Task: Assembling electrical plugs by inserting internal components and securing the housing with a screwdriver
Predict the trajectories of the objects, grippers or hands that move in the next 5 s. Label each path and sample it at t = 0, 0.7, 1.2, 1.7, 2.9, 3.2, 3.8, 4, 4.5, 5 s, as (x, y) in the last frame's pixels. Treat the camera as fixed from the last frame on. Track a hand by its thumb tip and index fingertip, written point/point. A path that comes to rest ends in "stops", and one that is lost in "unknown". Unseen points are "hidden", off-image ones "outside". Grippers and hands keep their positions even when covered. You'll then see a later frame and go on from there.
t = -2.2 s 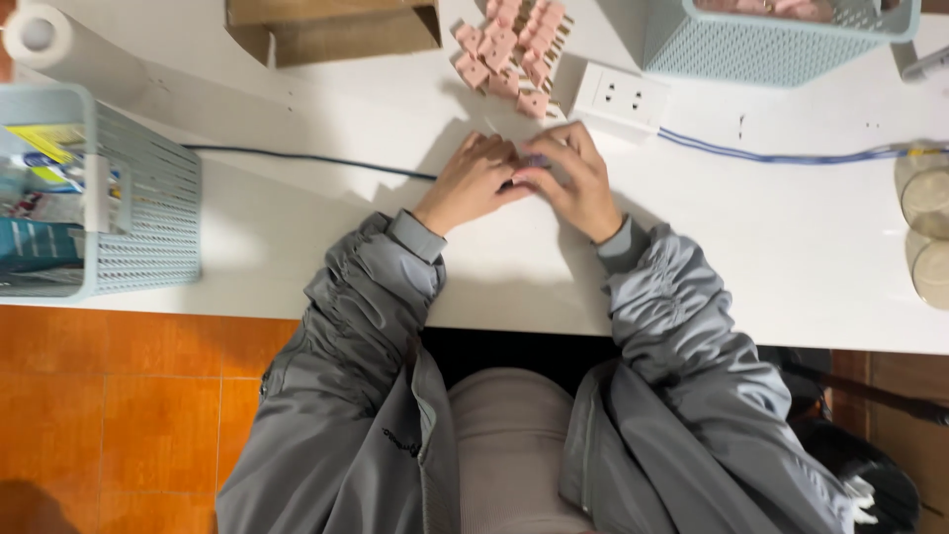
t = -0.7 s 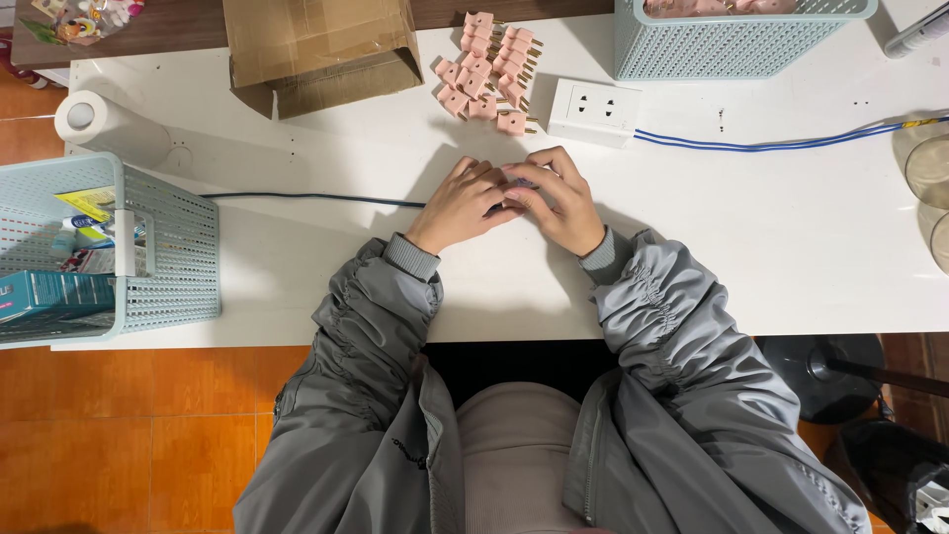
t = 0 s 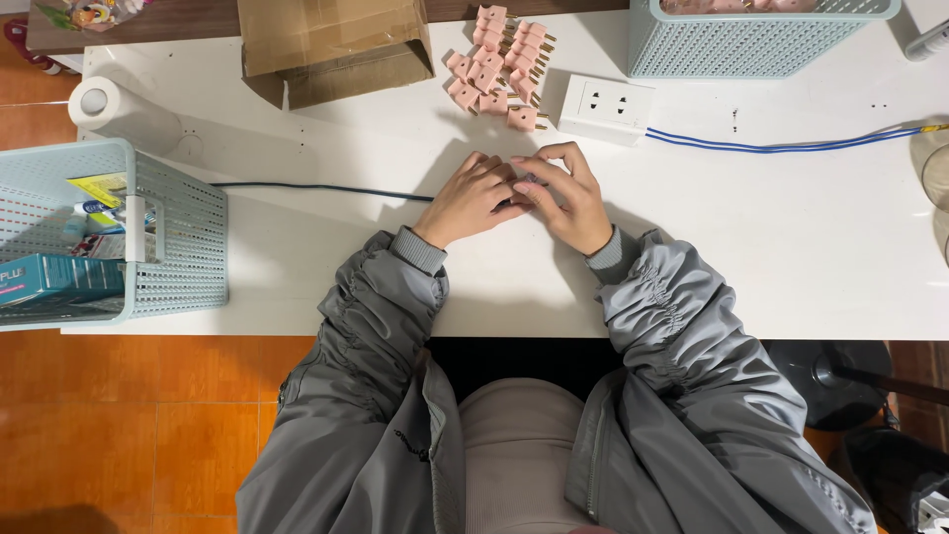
clear-handled screwdriver: (529, 179) (534, 178) (534, 169) (538, 173) (576, 202) (573, 204) (612, 166) (647, 151) (560, 197) (566, 202)
pink plug base with brass pins: (517, 197) (520, 199) (521, 196) (518, 197) (486, 157) (466, 142) (460, 147) (464, 152) (518, 194) (521, 199)
pink plug cover: (517, 194) (520, 196) (521, 193) (518, 194) (485, 155) (465, 139) (458, 144) (463, 150) (517, 191) (521, 196)
dark blue cable: (323, 187) (325, 186) (324, 186) (334, 185) (319, 176) (307, 172) (302, 175) (304, 176) (327, 185) (334, 188)
left hand: (534, 207)/(516, 197) (534, 208)/(516, 195) (529, 208)/(512, 195) (528, 206)/(521, 181) (473, 138)/(478, 130) (448, 127)/(454, 122) (442, 129)/(457, 118) (449, 133)/(466, 126) (509, 173)/(514, 173) (514, 217)/(522, 172)
right hand: (524, 182)/(518, 158) (522, 184)/(519, 158) (532, 177)/(525, 148) (528, 177)/(525, 157) (536, 198)/(529, 196) (527, 204)/(520, 199) (579, 151)/(582, 152) (614, 137)/(626, 146) (516, 210)/(523, 178) (523, 213)/(526, 189)

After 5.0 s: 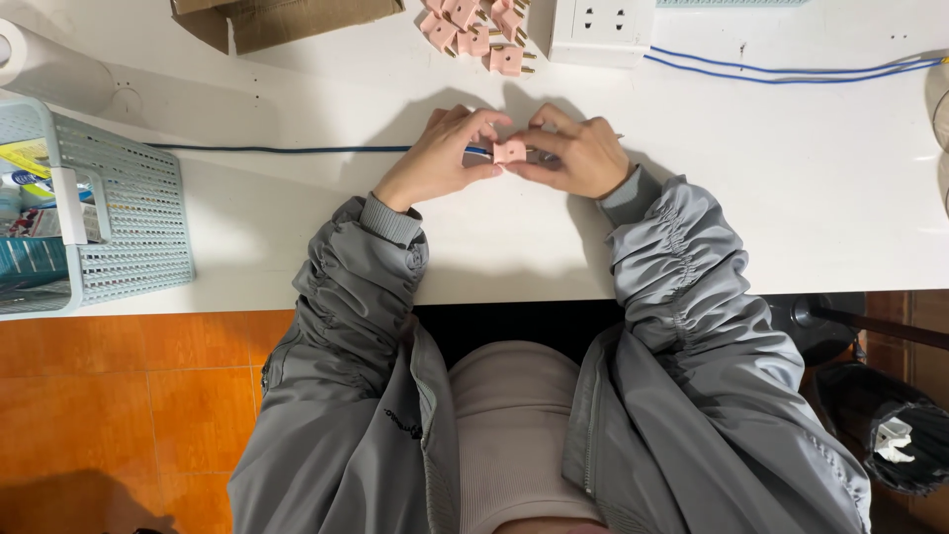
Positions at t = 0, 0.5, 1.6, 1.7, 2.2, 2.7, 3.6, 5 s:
clear-handled screwdriver: (558, 156) (580, 92) (549, 107) (549, 108) (547, 111) (594, 99) (552, 139) (552, 133)
pink plug cover: (509, 151) (546, 112) hidden hidden hidden (541, 110) stops
left hand: (501, 174)/(509, 124) (515, 162)/(510, 146) (518, 151)/(503, 147) (519, 151)/(503, 146) (521, 151)/(500, 144) (456, 115)/(453, 106) (510, 163)/(500, 159) (512, 162)/(500, 155)
right hand: (511, 170)/(513, 142) (551, 110)/(562, 62) (553, 110)/(547, 78) (554, 113)/(548, 80) (551, 117)/(551, 73) (542, 109)/(565, 77) (516, 147)/(524, 136) (519, 145)/(524, 131)

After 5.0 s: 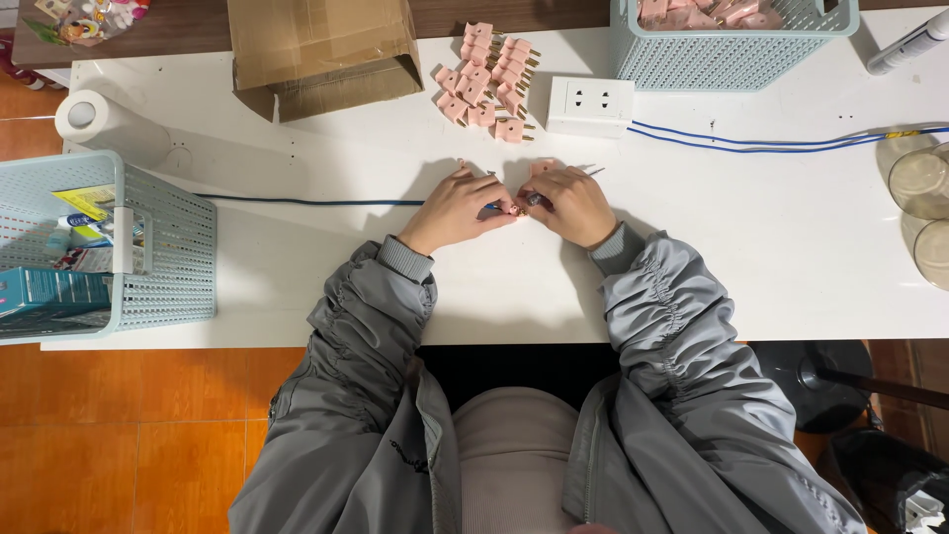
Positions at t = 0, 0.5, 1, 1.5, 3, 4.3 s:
clear-handled screwdriver: (550, 193) (550, 199) (550, 200) (552, 200) (559, 202) (551, 169)
left hand: (515, 216)/(504, 209) (514, 217)/(505, 208) (513, 216)/(503, 210) (514, 217)/(505, 208) (464, 176)/(479, 164) (526, 212)/(510, 201)
right hand: (521, 202)/(525, 190) (520, 211)/(527, 203) (520, 213)/(526, 201) (522, 212)/(529, 203) (523, 217)/(528, 188) (547, 174)/(553, 145)

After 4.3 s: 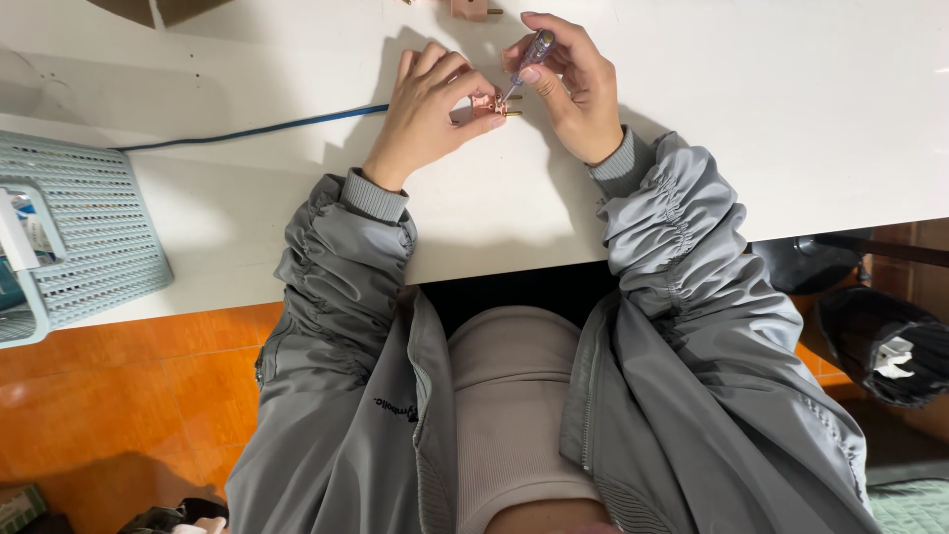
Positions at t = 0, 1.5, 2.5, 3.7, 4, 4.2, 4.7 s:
clear-handled screwdriver: (529, 59) (497, 67) (528, 55) (512, 75) (516, 67) (515, 68) (562, 23)
left hand: (503, 117)/(482, 105) (504, 118)/(477, 98) (508, 118)/(486, 99) (504, 116)/(479, 99) (506, 116)/(483, 98) (505, 114)/(479, 99) (505, 133)/(487, 69)
right hand: (524, 67)/(529, 22) (493, 84)/(482, 36) (517, 60)/(527, 16) (510, 79)/(500, 46) (509, 76)/(504, 45) (517, 73)/(502, 39) (551, 34)/(551, 5)

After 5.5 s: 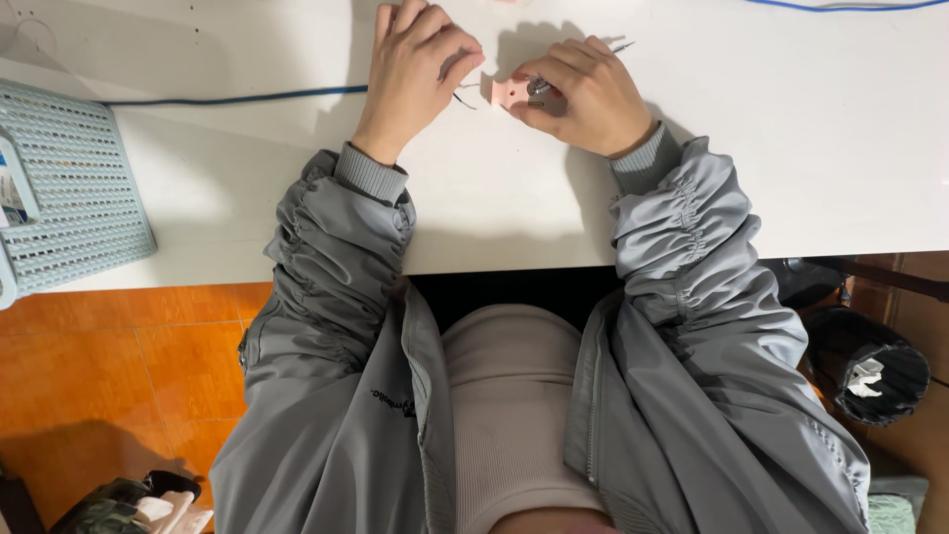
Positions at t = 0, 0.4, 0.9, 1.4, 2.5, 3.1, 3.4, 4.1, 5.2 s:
clear-handled screwdriver: (553, 82) (555, 84) (557, 76) (562, 63) (517, 50) (516, 49) (570, 45) (554, 53) outside
pink plug base with brass pins: (509, 95) (511, 98) (513, 87) (520, 72) outside outside (507, 4) (516, 13) (514, 14)
pink plug cover: (509, 92) (511, 95) (512, 81) (519, 66) outside outside (507, 3) (520, 20) (516, 19)
left hand: (482, 50)/(468, 53) (497, 75)/(488, 77) (515, 87)/(513, 56) (510, 87)/(522, 61) outside outside (510, 26)/(520, 12) (508, 35)/(517, 31) (499, 27)/(509, 20)
right hand: (514, 106)/(522, 80) (513, 115)/(522, 86) (517, 100)/(521, 67) (514, 88)/(530, 52) (477, 51)/(471, 40) (492, 56)/(487, 42) (539, 27)/(533, 21) (521, 38)/(521, 31) (518, 20)/outside

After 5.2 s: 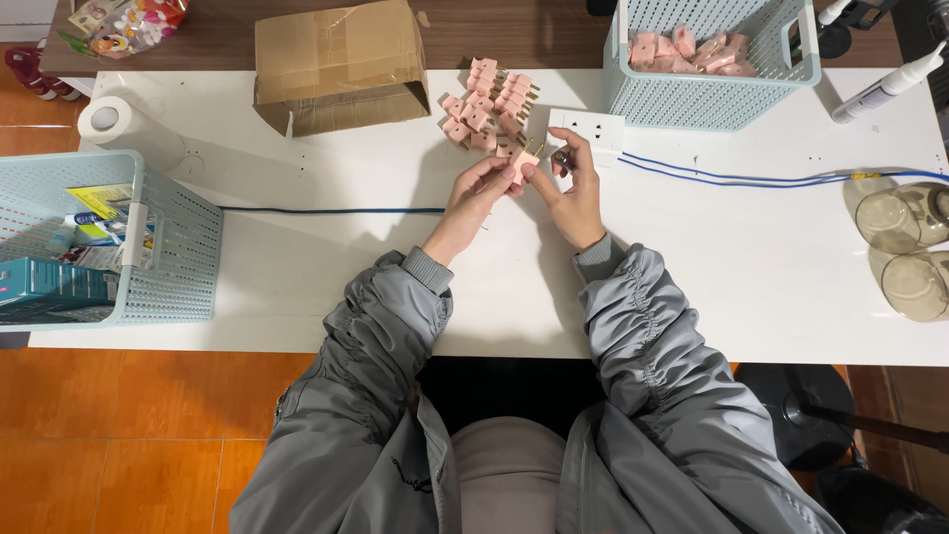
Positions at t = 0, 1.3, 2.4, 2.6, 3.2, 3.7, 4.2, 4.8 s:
clear-handled screwdriver: (560, 157) (557, 180) (544, 173) (548, 172) (547, 177) stops
pink plug base with brass pins: (523, 165) (498, 144) (506, 152) stops
pink plug cover: (525, 166) (499, 144) (509, 154) stops
left hand: (514, 169)/(520, 168) (488, 148)/(497, 143) (508, 166)/(500, 151) stops
right hand: (526, 168)/(556, 132) (545, 182)/(551, 165) (543, 181)/(556, 165) (549, 178)/(557, 174) (545, 182)/(552, 180) (544, 184)/(556, 180) stops

